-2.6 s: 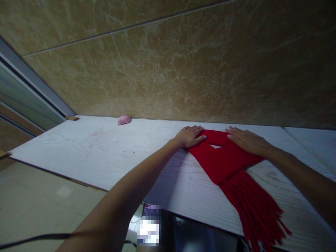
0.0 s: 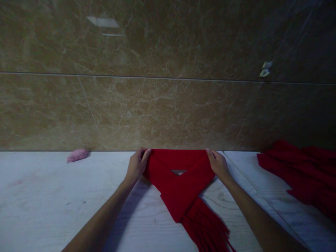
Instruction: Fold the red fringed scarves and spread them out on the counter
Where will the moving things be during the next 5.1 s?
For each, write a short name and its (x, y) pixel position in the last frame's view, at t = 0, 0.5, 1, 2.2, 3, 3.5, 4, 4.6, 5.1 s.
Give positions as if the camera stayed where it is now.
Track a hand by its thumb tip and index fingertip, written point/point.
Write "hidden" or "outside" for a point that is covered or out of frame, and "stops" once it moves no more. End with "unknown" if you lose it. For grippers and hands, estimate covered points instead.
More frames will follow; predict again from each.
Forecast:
red fringed scarf: (183, 193) (189, 190) (185, 197) (180, 162) (183, 163) (181, 165) hidden (182, 208) (185, 195)
left hand: (150, 149)/(149, 154) (151, 147)/(150, 151) (154, 161)/(150, 165) (154, 150)/(152, 149) (166, 163)/(168, 155) (156, 147)/(153, 147) (130, 140)/(132, 135) (152, 164)/(147, 171) (167, 179)/(167, 179)

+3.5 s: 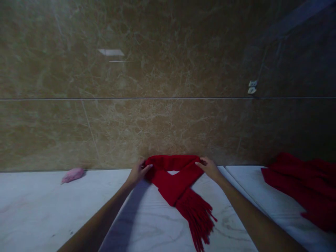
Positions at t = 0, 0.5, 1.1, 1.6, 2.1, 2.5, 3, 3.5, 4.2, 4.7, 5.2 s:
red fringed scarf: (176, 186) (179, 214) (178, 227) (180, 216) (177, 216) (178, 218) (174, 218) (175, 218) (173, 221) (172, 221) (180, 249)
left hand: (153, 164)/(151, 164) (120, 165)/(125, 157) (149, 184)/(143, 192) (163, 202)/(164, 202) (170, 204)/(159, 212) (170, 202)/(158, 214) (161, 211)/(159, 211) (163, 205)/(162, 209) (160, 212)/(155, 227) (148, 200)/(147, 185) (155, 191)/(157, 180)
right hand: (195, 162)/(197, 162) (241, 165)/(232, 158) (197, 184)/(203, 188) (194, 214)/(193, 217) outside/(169, 251) (192, 229)/(193, 228) (183, 231)/(190, 238) (175, 237)/(175, 236) (178, 240)/(177, 231) (178, 246)/(177, 242) (142, 231)/(146, 220)

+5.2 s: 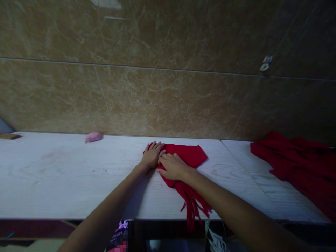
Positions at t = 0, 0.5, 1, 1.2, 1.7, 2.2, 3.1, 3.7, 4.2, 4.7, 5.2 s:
red fringed scarf: (181, 183) (180, 183) (178, 173) stops
left hand: (164, 151)/(164, 144) (165, 151)/(165, 145) (164, 149)/(164, 145) (176, 151)/(172, 155) (180, 158)/(175, 160) (188, 158)/(185, 157) (182, 182)/(186, 171) (170, 149)/(171, 144) (161, 148)/(161, 141) (156, 141)/(155, 138) (146, 136)/(142, 144)
right hand: (157, 170)/(159, 166) (160, 181)/(164, 176) (182, 159)/(185, 163) (192, 176)/(198, 181) (182, 183)/(181, 186) (175, 179)/(176, 183) (192, 153)/(193, 146) (187, 147)/(186, 141) (189, 146)/(187, 141) (195, 143)/(193, 138) (206, 138)/(203, 143)

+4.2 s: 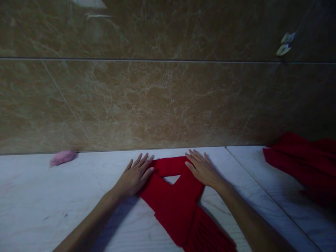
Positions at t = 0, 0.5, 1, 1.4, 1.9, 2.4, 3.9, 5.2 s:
red fringed scarf: (178, 205) (178, 205) (178, 205) (178, 205) (178, 205) (179, 205) (179, 205) (187, 193)
left hand: (151, 168)/(151, 157) (142, 161)/(143, 154) (128, 155)/(124, 166) (134, 159)/(133, 168) (136, 159)/(129, 171) (144, 165)/(135, 175) (144, 165)/(145, 166) (188, 223)/(196, 200)
right hand: (187, 162)/(185, 154) (195, 157)/(192, 149) (209, 151)/(206, 156) (206, 153)/(216, 164) (206, 153)/(216, 164) (205, 154)/(215, 165) (202, 157)/(213, 168) (183, 175)/(180, 161)

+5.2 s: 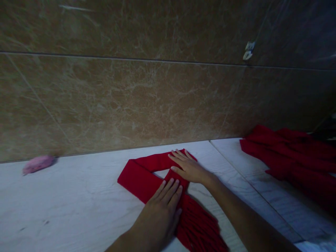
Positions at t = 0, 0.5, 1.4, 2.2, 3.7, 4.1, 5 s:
red fringed scarf: (175, 183) (174, 184) (173, 185) (174, 186) (172, 191) stops
left hand: (176, 210)/(183, 188) (179, 212)/(190, 208) (173, 209)/(173, 208) (172, 205)/(172, 210) (180, 208)/(182, 186) (161, 182)/(165, 172) (180, 211)/(182, 183)
right hand: (171, 168)/(168, 156) (175, 163)/(170, 157) (187, 190)/(183, 186) (189, 189)/(187, 188) (168, 168)/(165, 158) (181, 155)/(180, 146) (175, 163)/(172, 153)

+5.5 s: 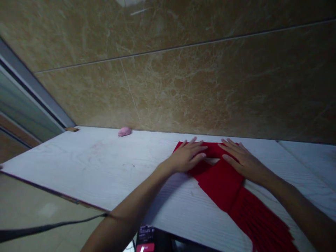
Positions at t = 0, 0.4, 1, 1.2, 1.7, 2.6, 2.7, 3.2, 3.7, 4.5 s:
left hand: (206, 158)/(208, 150) (186, 149)/(185, 141) (191, 151)/(192, 144) (192, 152)/(193, 144) (190, 152)/(192, 145) (192, 151)/(193, 144) (191, 150)/(193, 144) (191, 151)/(193, 144) (192, 152)/(194, 145) (195, 146)/(194, 140)
right hand: (222, 156)/(215, 146) (199, 183)/(190, 168) (191, 185)/(183, 170) (195, 178)/(186, 162) (192, 173)/(185, 157) (193, 174)/(188, 162) (193, 174)/(188, 162) (193, 175)/(187, 161) (193, 178)/(184, 167) (195, 181)/(185, 169)

